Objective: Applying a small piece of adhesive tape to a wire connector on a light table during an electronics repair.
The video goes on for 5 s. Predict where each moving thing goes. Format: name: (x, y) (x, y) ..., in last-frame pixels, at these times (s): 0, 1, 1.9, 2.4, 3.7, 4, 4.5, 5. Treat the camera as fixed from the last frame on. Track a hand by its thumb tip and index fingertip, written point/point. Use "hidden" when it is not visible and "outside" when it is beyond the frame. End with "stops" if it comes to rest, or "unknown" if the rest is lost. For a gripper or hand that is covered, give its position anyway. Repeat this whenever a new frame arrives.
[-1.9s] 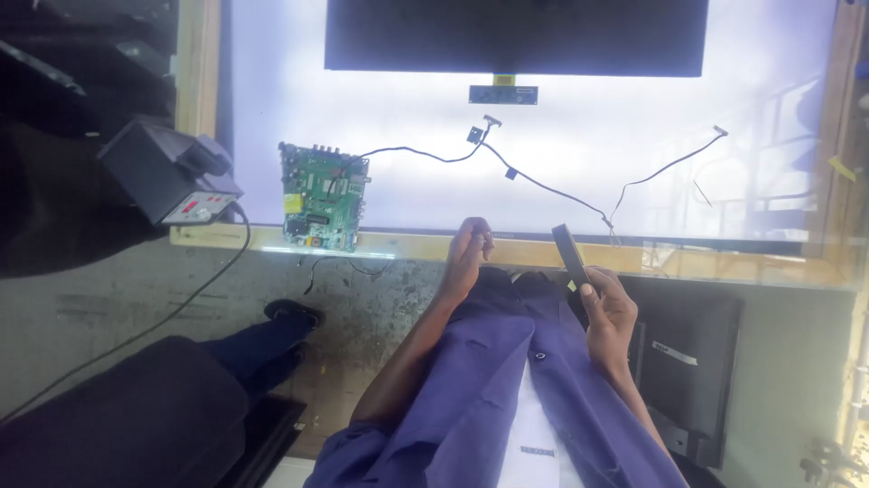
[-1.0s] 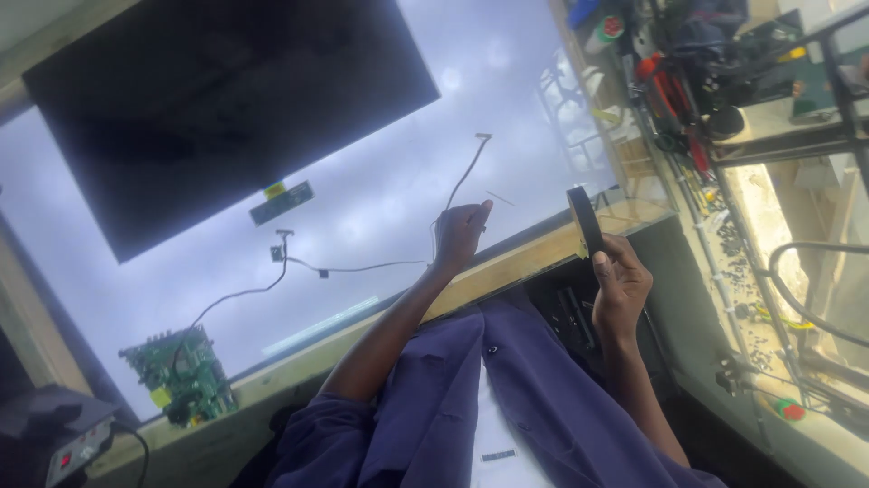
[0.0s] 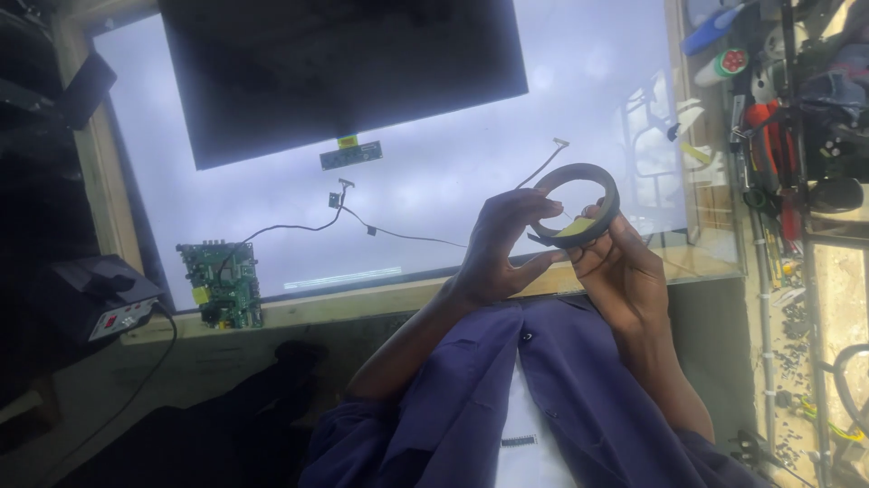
roll of black tape: (573, 206) (393, 316) (430, 285) (442, 276) (455, 277) (461, 283) (594, 190) (582, 195)
piece of black tape: hidden hidden hidden hidden hidden hidden (370, 264) (393, 269)
left hand: (562, 252)/(560, 213) (382, 298)/(384, 269) (404, 305)/(389, 258) (423, 300)/(422, 281) (441, 296)/(431, 302) (444, 306)/(433, 314) (386, 258)/(391, 261) (382, 247)/(404, 233)
right hand: (618, 220)/(607, 210) (423, 339)/(416, 321) (447, 306)/(474, 310) (442, 299)/(464, 296) (450, 294)/(456, 291) (454, 301)/(460, 303) (583, 207)/(581, 212) (482, 244)/(475, 241)

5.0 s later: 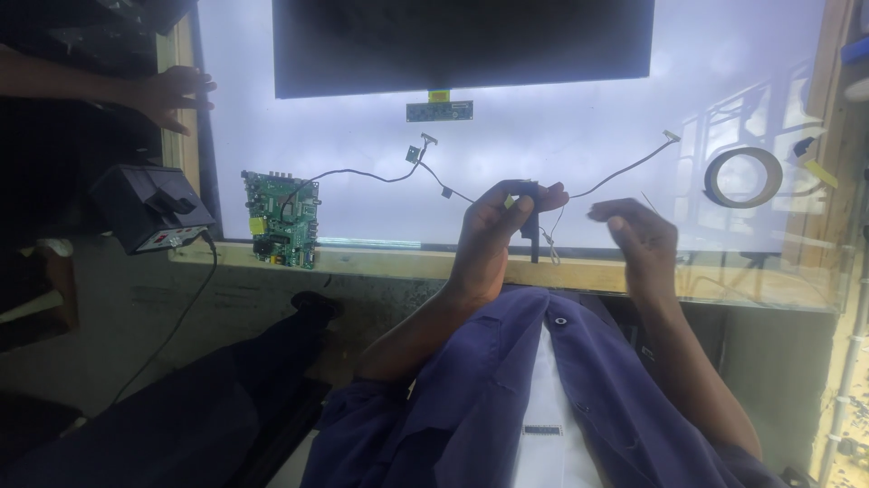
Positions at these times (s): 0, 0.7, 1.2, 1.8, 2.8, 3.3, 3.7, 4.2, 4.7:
piece of black tape: (531, 221) (539, 253) (543, 273) (539, 266) (545, 256) (565, 236) (628, 222) (624, 234) (586, 235)
yellow tape backing strip: (512, 202) hidden hidden hidden hidden (518, 236) (460, 202) (484, 214) (484, 214)
left hand: (531, 195)/(548, 186) (531, 246)/(532, 235) (530, 269)/(538, 263) (527, 264)/(534, 267) (536, 259)/(538, 256) (494, 229)/(495, 230) (426, 203)/(434, 208) (445, 215)/(442, 208) (581, 248)/(574, 238)
right hand: (615, 216)/(595, 213) (530, 266)/(543, 222) (541, 272)/(542, 272) (539, 264)/(555, 248) (545, 257)/(551, 254) (582, 234)/(579, 245) (656, 228)/(650, 235) (638, 233)/(627, 243) (592, 232)/(587, 241)

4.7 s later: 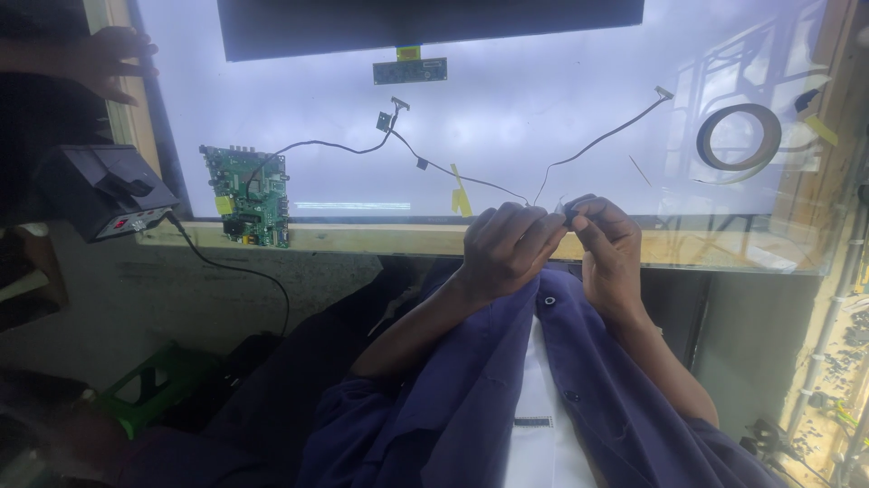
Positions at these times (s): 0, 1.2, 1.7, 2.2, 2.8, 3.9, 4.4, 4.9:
thin cable with connector: (535, 201) (543, 205) (576, 196) (591, 207) (538, 224) (488, 271) (490, 276) (495, 275)
piece of black tape: (569, 214) (748, 158) (800, 115) (818, 53) (639, 108) (531, 267) stops
left hand: (563, 228)/(556, 219) (641, 97)/(667, 84) (671, 97)/(676, 89) (606, 173)/(608, 159) (528, 229)/(531, 218) (489, 244)/(496, 238) (497, 246)/(503, 243) (501, 247)/(509, 238)
right hand: (575, 212)/(570, 220) (757, 160)/(743, 174) (759, 139)/(797, 124) (621, 174)/(798, 51) (554, 220)/(637, 109) (518, 273)/(529, 273) (523, 269)/(534, 267) (527, 264)/(541, 270)

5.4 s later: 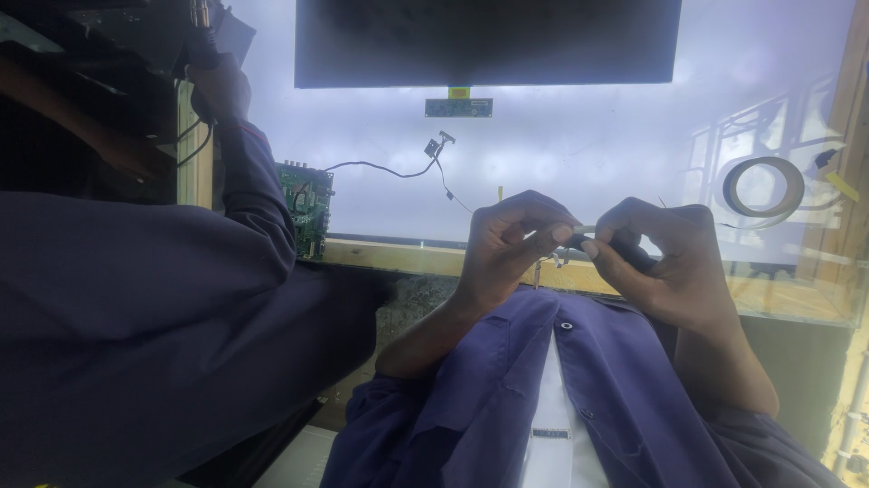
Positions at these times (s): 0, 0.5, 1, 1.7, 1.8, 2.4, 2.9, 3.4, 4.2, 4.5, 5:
thin cable with connector: (557, 255) (557, 255) (559, 255) (560, 252) (562, 249) (559, 239) (562, 238) (560, 227) (559, 225) (557, 225) (554, 232)
piece of black tape: (597, 247) (602, 247) (603, 246) (604, 246) (606, 245) (631, 276) hidden hidden hidden hidden (568, 224)
left hand: (566, 229)/(572, 223) (570, 231)/(574, 226) (569, 232)/(574, 227) (568, 230)/(573, 224) (566, 229)/(572, 224) (551, 215)/(558, 212) (552, 213)/(556, 213) (547, 202)/(550, 203) (534, 195)/(538, 191) (534, 200)/(540, 196) (543, 207)/(548, 199)
right hand: (586, 242)/(602, 253) (579, 239)/(600, 248) (579, 237)/(598, 249) (579, 236)/(601, 252) (580, 238)/(602, 257) (641, 296)/(642, 294) (674, 451)/outside outside outside (635, 477)/outside (575, 217)/(574, 215)

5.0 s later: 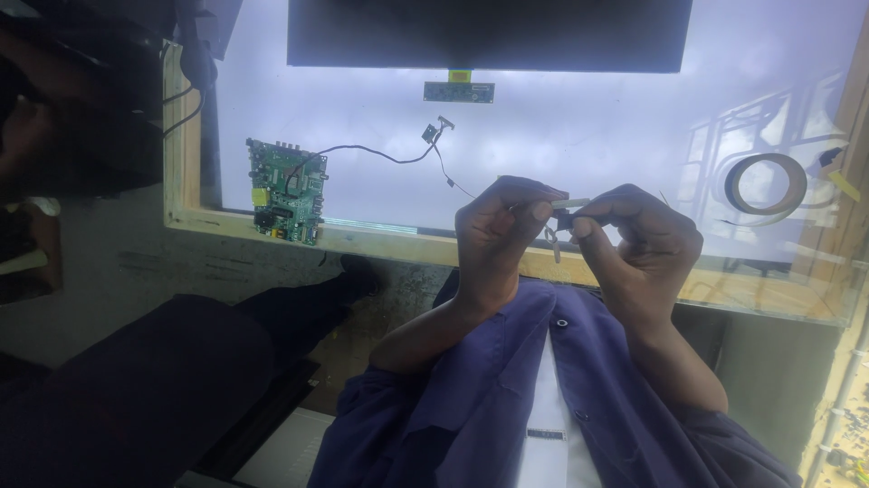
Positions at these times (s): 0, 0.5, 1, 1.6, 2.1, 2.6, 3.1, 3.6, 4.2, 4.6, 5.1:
thin cable with connector: (555, 229) (555, 230) (556, 231) (555, 231) (555, 231) (553, 221) (555, 204) (561, 226) (560, 226) stops
piece of black tape: (570, 221) (565, 216) (565, 216) (564, 216) (563, 216) (557, 216) (563, 213) (559, 210) stops
left hand: (545, 202)/(550, 194) (549, 209)/(552, 197) (550, 210)/(552, 199) (551, 212)/(553, 200) (553, 219)/(555, 204) (547, 215)/(543, 205) (532, 207)/(531, 200) (527, 205)/(528, 198) (526, 207)/(530, 199) (527, 211)/(530, 203) (535, 212)/(530, 204)
right hand: (578, 214)/(577, 211) (563, 208)/(574, 204) (556, 206)/(573, 203) (554, 205)/(571, 205) (555, 207)/(572, 204) (548, 208)/(560, 206) (567, 208)/(586, 192) (572, 201)/(579, 203) (571, 197)/(579, 201) (570, 194)/(574, 204) (570, 195)/(578, 188)

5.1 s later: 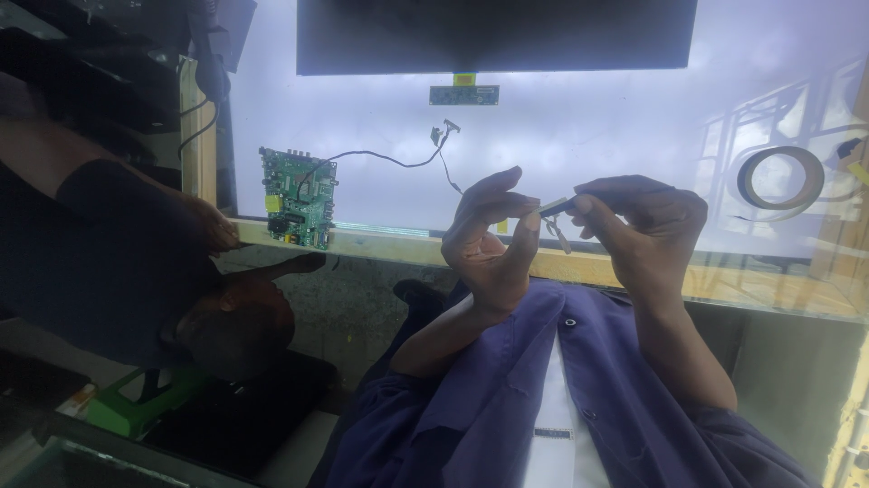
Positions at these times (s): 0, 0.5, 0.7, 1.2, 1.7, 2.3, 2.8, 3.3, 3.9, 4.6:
thin cable with connector: (557, 228) (555, 232) (558, 232) (552, 234) (567, 235) (569, 242) (569, 236) (564, 233) (562, 236) (562, 241)
piece of black tape: (561, 207) (570, 208) (570, 211) (568, 212) (571, 231) (568, 239) (560, 237) (557, 227) (563, 229) (558, 234)
left hand: (538, 213)/(533, 206) (537, 212)/(538, 207) (542, 213)/(543, 208) (548, 214)/(550, 194) (548, 216)/(555, 214) (553, 219)/(558, 222) (541, 219)/(548, 221) (536, 212)/(540, 212) (536, 214)/(540, 213) (542, 214)/(549, 219)
right hand: (573, 196)/(582, 188) (591, 220)/(602, 168) (563, 218)/(564, 199) (570, 206)/(578, 206) (581, 230)/(584, 224) (581, 244)/(579, 237) (576, 246)/(578, 242) (568, 233)/(575, 239) (573, 226)/(579, 232) (563, 233)/(569, 236)

